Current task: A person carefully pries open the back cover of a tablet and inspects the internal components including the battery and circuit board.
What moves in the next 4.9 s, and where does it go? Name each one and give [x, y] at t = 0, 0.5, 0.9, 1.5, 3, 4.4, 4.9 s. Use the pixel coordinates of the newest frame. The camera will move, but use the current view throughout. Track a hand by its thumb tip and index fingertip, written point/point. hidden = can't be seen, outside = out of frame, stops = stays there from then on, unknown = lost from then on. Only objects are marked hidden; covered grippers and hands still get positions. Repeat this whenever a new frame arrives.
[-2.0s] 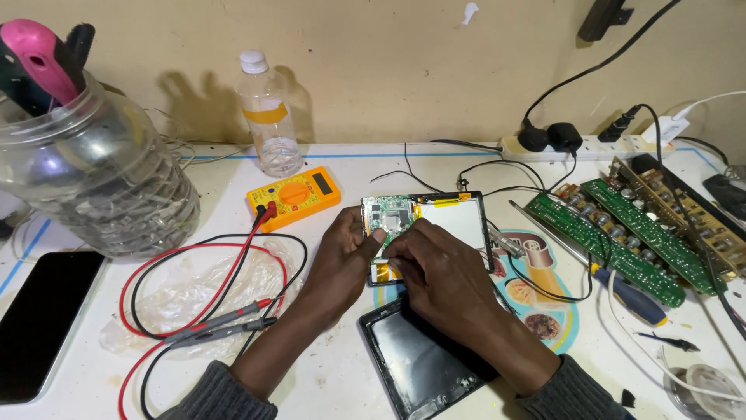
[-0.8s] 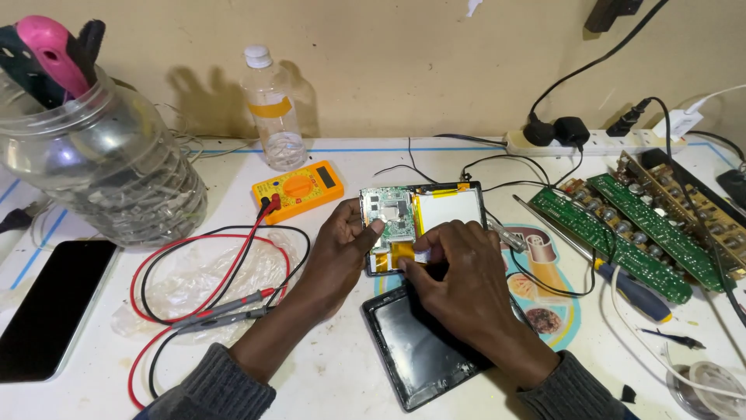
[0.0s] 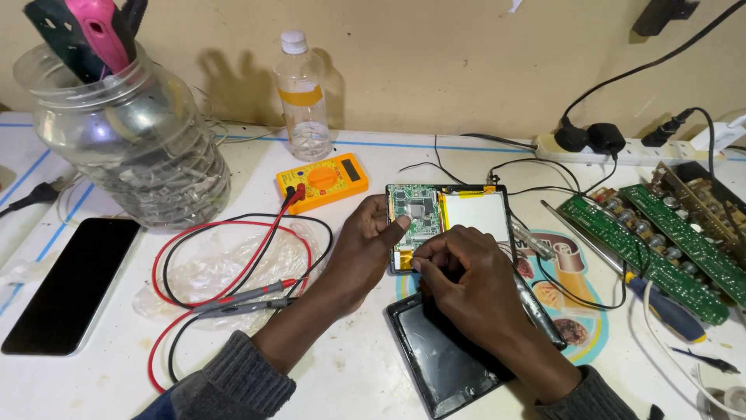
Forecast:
left hand: [409, 217]/[406, 206] [409, 216]/[405, 201] [411, 216]/[412, 200] [407, 216]/[404, 206] [408, 217]/[407, 208] [408, 217]/[406, 207] [398, 246]/[406, 205]
right hand: [418, 265]/[418, 265] [414, 262]/[415, 256] [423, 263]/[401, 254] [426, 260]/[414, 258] [404, 266]/[422, 265] [409, 265]/[425, 260] [411, 264]/[426, 257]

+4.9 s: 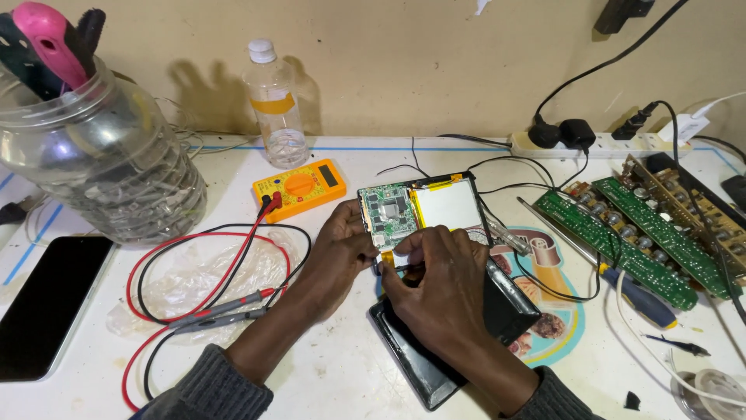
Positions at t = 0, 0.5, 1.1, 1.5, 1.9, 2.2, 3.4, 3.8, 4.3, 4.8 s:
right hand: [389, 265]/[403, 257] [389, 266]/[401, 257] [389, 266]/[403, 261] [390, 266]/[406, 259] [394, 268]/[406, 270] [392, 278]/[397, 268] [437, 222]/[434, 198] [495, 252]/[489, 240] [642, 282]/[640, 236] [636, 278]/[636, 225]

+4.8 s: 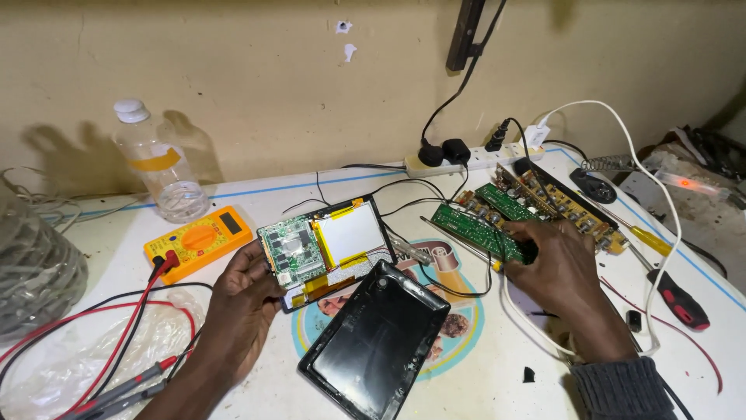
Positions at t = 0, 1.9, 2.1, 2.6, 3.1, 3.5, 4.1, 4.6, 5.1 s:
opened tablet with battery and circuit board: [326, 251] [320, 267] [320, 267] [313, 266] [316, 266] [329, 268] [334, 263] stops
long dark green circuit board: [487, 237] hidden hidden hidden hidden [524, 225] [508, 226] [513, 215] [500, 225]
left hand: [283, 287]/[281, 240] [263, 285]/[266, 246] [267, 289]/[271, 249] [274, 291]/[275, 249] [276, 301]/[278, 254] [282, 278]/[283, 250] [291, 279]/[283, 247] [295, 281]/[283, 246] [295, 287]/[283, 250]

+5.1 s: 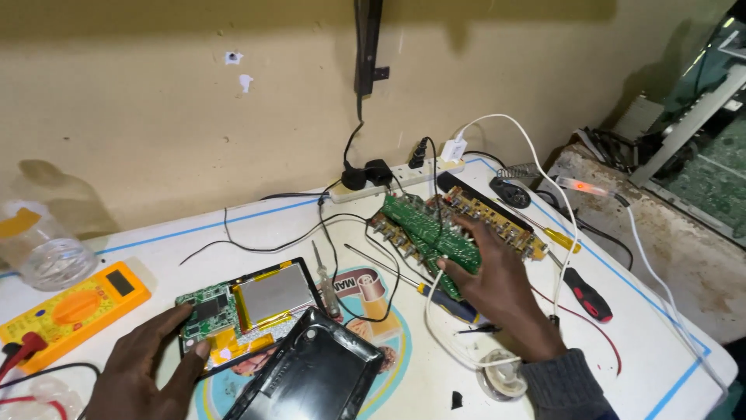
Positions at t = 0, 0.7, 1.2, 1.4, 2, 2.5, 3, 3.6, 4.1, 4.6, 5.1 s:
opened tablet with battery and circuit board: [249, 313] [250, 312] [250, 309] [252, 311] [239, 320] [218, 330] [218, 330] [218, 330] [238, 328] [227, 340] [241, 355]
black tablet back cover: [312, 376] [312, 376] [312, 376] [312, 376] [312, 376] [309, 399] [307, 396] [305, 399] [267, 415] outside outside
long brown circuit board: [492, 224] [481, 218] [473, 213] [465, 216] [451, 230] stops
left hand: [205, 346]/[189, 304] [206, 350]/[189, 304] [208, 350]/[189, 303] [208, 349]/[192, 303] [199, 357]/[206, 353] [226, 395]/[233, 388] [225, 393]/[237, 386] [184, 354]/[194, 330] [202, 377]/[194, 311] [210, 353]/[181, 289] outside/[214, 382]
right hand: [440, 263]/[455, 219] [492, 255]/[501, 220] [483, 228]/[486, 209] [483, 230]/[491, 216] [413, 250]/[407, 238] [314, 312]/[317, 302] [325, 312]/[329, 311] [331, 318]/[323, 307] [331, 346]/[316, 331] outside/[226, 409] [264, 415]/[285, 400]

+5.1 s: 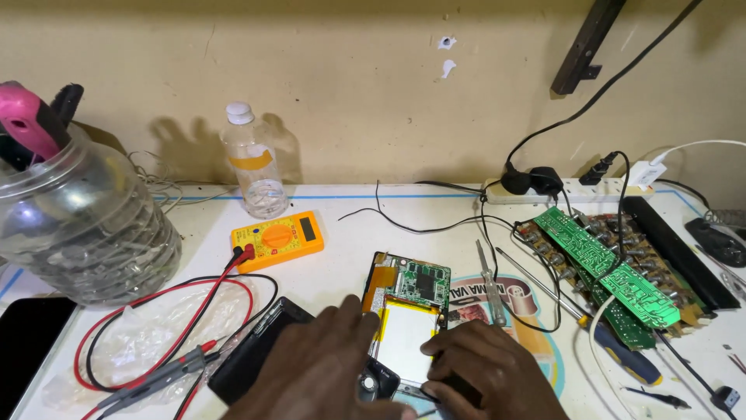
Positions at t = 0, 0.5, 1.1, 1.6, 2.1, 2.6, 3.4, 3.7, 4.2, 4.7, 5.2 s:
opened tablet with battery and circuit board: [404, 322] [424, 321] [420, 321] [422, 321] [421, 323] [422, 317] [424, 316] [427, 317] stops
black tablet back cover: [274, 356] [334, 320] stops
left hand: [390, 399]/[371, 337] [373, 412]/[394, 371] [406, 374]/[401, 363] [358, 343]/[364, 352] [407, 294]/[424, 265] [379, 279]/[393, 274] [379, 292]/[393, 293] [381, 294]/[400, 281] [382, 299]/[403, 283] [381, 300]/[403, 285] [395, 308]/[401, 300]
right hand: [420, 386]/[438, 380] [465, 376]/[477, 381] [437, 390]/[437, 391] [437, 375]/[425, 365] [443, 344]/[435, 336] [444, 343]/[436, 337] [470, 324]/[466, 321] [484, 329]/[463, 324] [465, 314]/[452, 286] [468, 317]/[461, 310] [467, 313]/[463, 312]

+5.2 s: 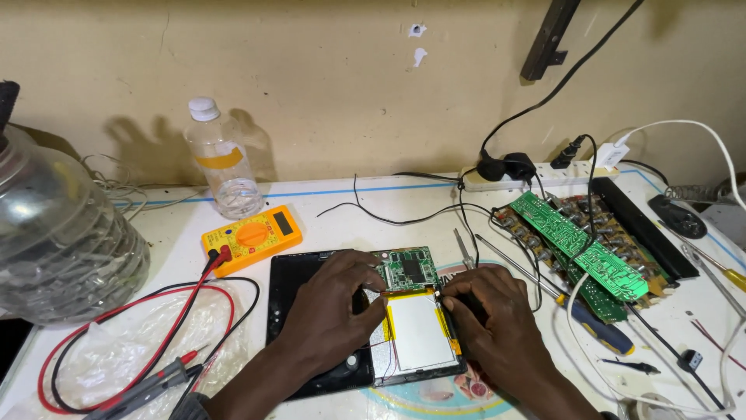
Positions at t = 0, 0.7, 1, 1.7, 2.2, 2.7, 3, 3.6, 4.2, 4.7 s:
left hand: [378, 301]/[384, 292] [361, 297]/[380, 291] [362, 296]/[379, 291] [361, 297]/[379, 290] [361, 297]/[380, 289] [361, 296]/[378, 288] [360, 297]/[378, 284] [358, 292]/[374, 284] [358, 292]/[373, 287] [357, 294]/[375, 280]
right hand: [450, 301]/[446, 300] [390, 374]/[382, 370] [393, 372]/[384, 375] [385, 378]/[378, 374] [399, 370]/[381, 369] [389, 378]/[369, 378] [379, 390]/[372, 386] [383, 395]/[373, 375] [396, 386]/[395, 381] [397, 376]/[382, 365]

